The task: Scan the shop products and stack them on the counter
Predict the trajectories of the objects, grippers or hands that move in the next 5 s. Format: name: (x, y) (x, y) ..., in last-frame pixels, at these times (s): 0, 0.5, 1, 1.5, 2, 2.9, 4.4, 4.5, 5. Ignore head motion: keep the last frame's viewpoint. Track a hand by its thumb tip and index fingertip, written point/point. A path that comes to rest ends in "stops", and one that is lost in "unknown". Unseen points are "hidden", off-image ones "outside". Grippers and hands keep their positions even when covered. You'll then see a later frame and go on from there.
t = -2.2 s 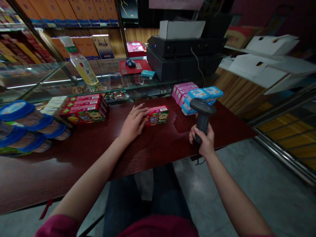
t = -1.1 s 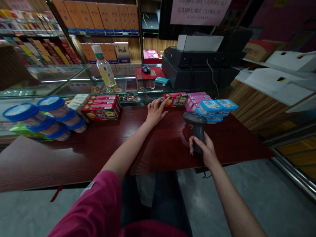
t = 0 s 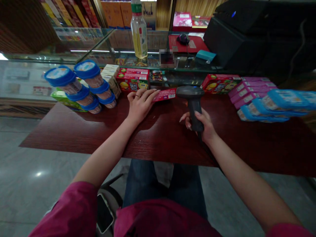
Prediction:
black barcode scanner: (194, 105) (194, 109) (202, 108) (258, 120) (255, 118) (178, 110) (198, 109) (198, 109) (249, 116)
red snack box: (163, 95) (162, 93) (164, 93) (224, 101) (229, 89) (227, 86) stops
red snack box: (132, 80) (132, 80) (132, 80) (132, 80) (132, 80) (138, 84) (158, 90) (157, 90) (188, 102)
left hand: (154, 100)/(158, 91) (151, 97)/(156, 89) (153, 100)/(158, 91) (203, 103)/(215, 94) (207, 92)/(221, 82) (133, 89)/(127, 73) (149, 96)/(155, 92) (148, 96)/(155, 91) (174, 105)/(178, 98)
right hand: (194, 112)/(186, 106) (193, 116)/(185, 109) (203, 116)/(196, 111) (245, 130)/(252, 120) (245, 128)/(248, 118) (184, 113)/(177, 114) (202, 115)/(191, 111) (203, 115)/(193, 113) (248, 124)/(241, 118)

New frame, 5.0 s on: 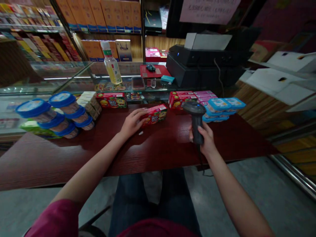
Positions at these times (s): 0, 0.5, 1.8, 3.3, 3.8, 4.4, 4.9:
black barcode scanner: (196, 120) (213, 123) (149, 113) (170, 114) (220, 120) (209, 120) (146, 120)
red snack box: (154, 115) (189, 106) (186, 104) stops
red snack box: (112, 101) (112, 101) (114, 102) (137, 110) (189, 119) (190, 111) (186, 114)
left hand: (146, 119)/(149, 113) (174, 111)/(183, 102) (110, 110)/(110, 99) (129, 112)/(132, 106) (176, 121)/(181, 113) (178, 114)/(182, 105) (83, 100)/(61, 83)
right hand: (196, 126)/(193, 122) (205, 131)/(209, 126) (145, 120)/(150, 117) (164, 122)/(170, 117) (208, 126)/(216, 121) (198, 126)/(204, 124) (145, 127)/(147, 126)

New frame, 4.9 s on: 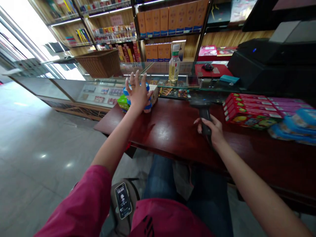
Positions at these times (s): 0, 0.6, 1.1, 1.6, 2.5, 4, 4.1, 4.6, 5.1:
black barcode scanner: (203, 113) (196, 119) (207, 122) (212, 120) (217, 122) outside outside (265, 127) (197, 122)
round snack cup with blue lid: (145, 89) (155, 81) (181, 107) (181, 108) (181, 111) outside outside outside outside
left hand: (156, 88)/(147, 75) (159, 84)/(154, 74) (177, 103)/(180, 104) (182, 104)/(180, 102) (186, 109)/(181, 103) outside outside (173, 112)/(177, 105) (150, 104)/(143, 97)
right hand: (201, 119)/(201, 119) (194, 122)/(194, 122) (209, 126)/(205, 126) (211, 125)/(209, 128) (217, 129)/(214, 129) outside outside (266, 135)/(250, 130) (194, 127)/(193, 126)

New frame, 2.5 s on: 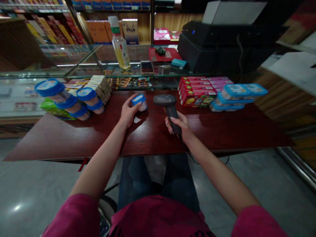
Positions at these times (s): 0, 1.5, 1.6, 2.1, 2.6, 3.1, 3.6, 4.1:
black barcode scanner: (170, 111) (285, 126) (288, 128) (206, 108) (153, 115) (157, 111) (153, 114) (152, 114)
round snack cup with blue lid: (140, 103) (241, 113) (244, 114) (241, 115) stops
round snack cup with blue lid: (89, 97) (89, 97) (89, 97) (89, 97) (89, 97) (108, 93) (133, 106) (133, 105)
left hand: (143, 102)/(138, 95) (245, 120)/(258, 116) (240, 121)/(254, 116) (129, 107)/(132, 98) (98, 103)/(84, 94) (105, 94)/(100, 88) (130, 104)/(132, 100) (132, 103)/(127, 95)
right hand: (171, 118)/(170, 117) (273, 126)/(270, 126) (274, 127)/(271, 127) (207, 116)/(197, 112) (150, 121)/(151, 119) (154, 118)/(154, 116) (153, 118)/(154, 121) (152, 118)/(152, 120)

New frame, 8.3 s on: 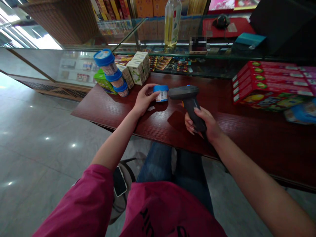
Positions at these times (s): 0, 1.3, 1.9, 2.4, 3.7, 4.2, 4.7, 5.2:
black barcode scanner: (189, 104) (190, 105) outside outside (288, 111) (181, 102) (189, 100) (193, 99)
round snack cup with blue lid: (161, 93) (163, 94) (216, 87) outside outside stops
round snack cup with blue lid: (106, 61) (106, 61) (106, 61) (106, 61) (106, 61) (104, 62) (118, 55) (164, 83)
left hand: (159, 92)/(157, 86) (159, 93)/(159, 88) (208, 89)/(206, 81) outside (181, 98)/(184, 83) (111, 72)/(85, 59) (130, 61)/(122, 51) (161, 73)/(166, 80)
right hand: (193, 108)/(188, 111) (191, 110)/(187, 109) (303, 129)/(299, 124) outside (273, 123)/(272, 121) (176, 111)/(180, 107) (184, 108)/(187, 108) (191, 106)/(192, 107)

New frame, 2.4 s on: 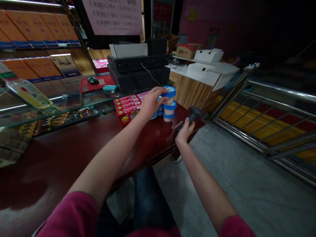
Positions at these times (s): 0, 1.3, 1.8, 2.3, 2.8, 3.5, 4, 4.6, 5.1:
black barcode scanner: (194, 117) (117, 130) (58, 161) (62, 156) (64, 154) (67, 153) (129, 127) (187, 120) (181, 123)
round snack cup with blue lid: (168, 95) (168, 102) stops
round snack cup with blue lid: outside outside outside outside (40, 150) (39, 152) (97, 137) (155, 122) (154, 121)
left hand: (164, 97)/(167, 92) (65, 153)/(57, 142) outside outside (32, 141)/(50, 142) (37, 141)/(46, 141) unknown
right hand: (187, 117)/(188, 118) (113, 141)/(120, 136) (49, 175)/(66, 162) (56, 167)/(70, 160) (58, 163)/(74, 157) (60, 161)/(74, 155) (124, 138)/(131, 133) (179, 124)/(182, 119) (170, 126)/(178, 122)

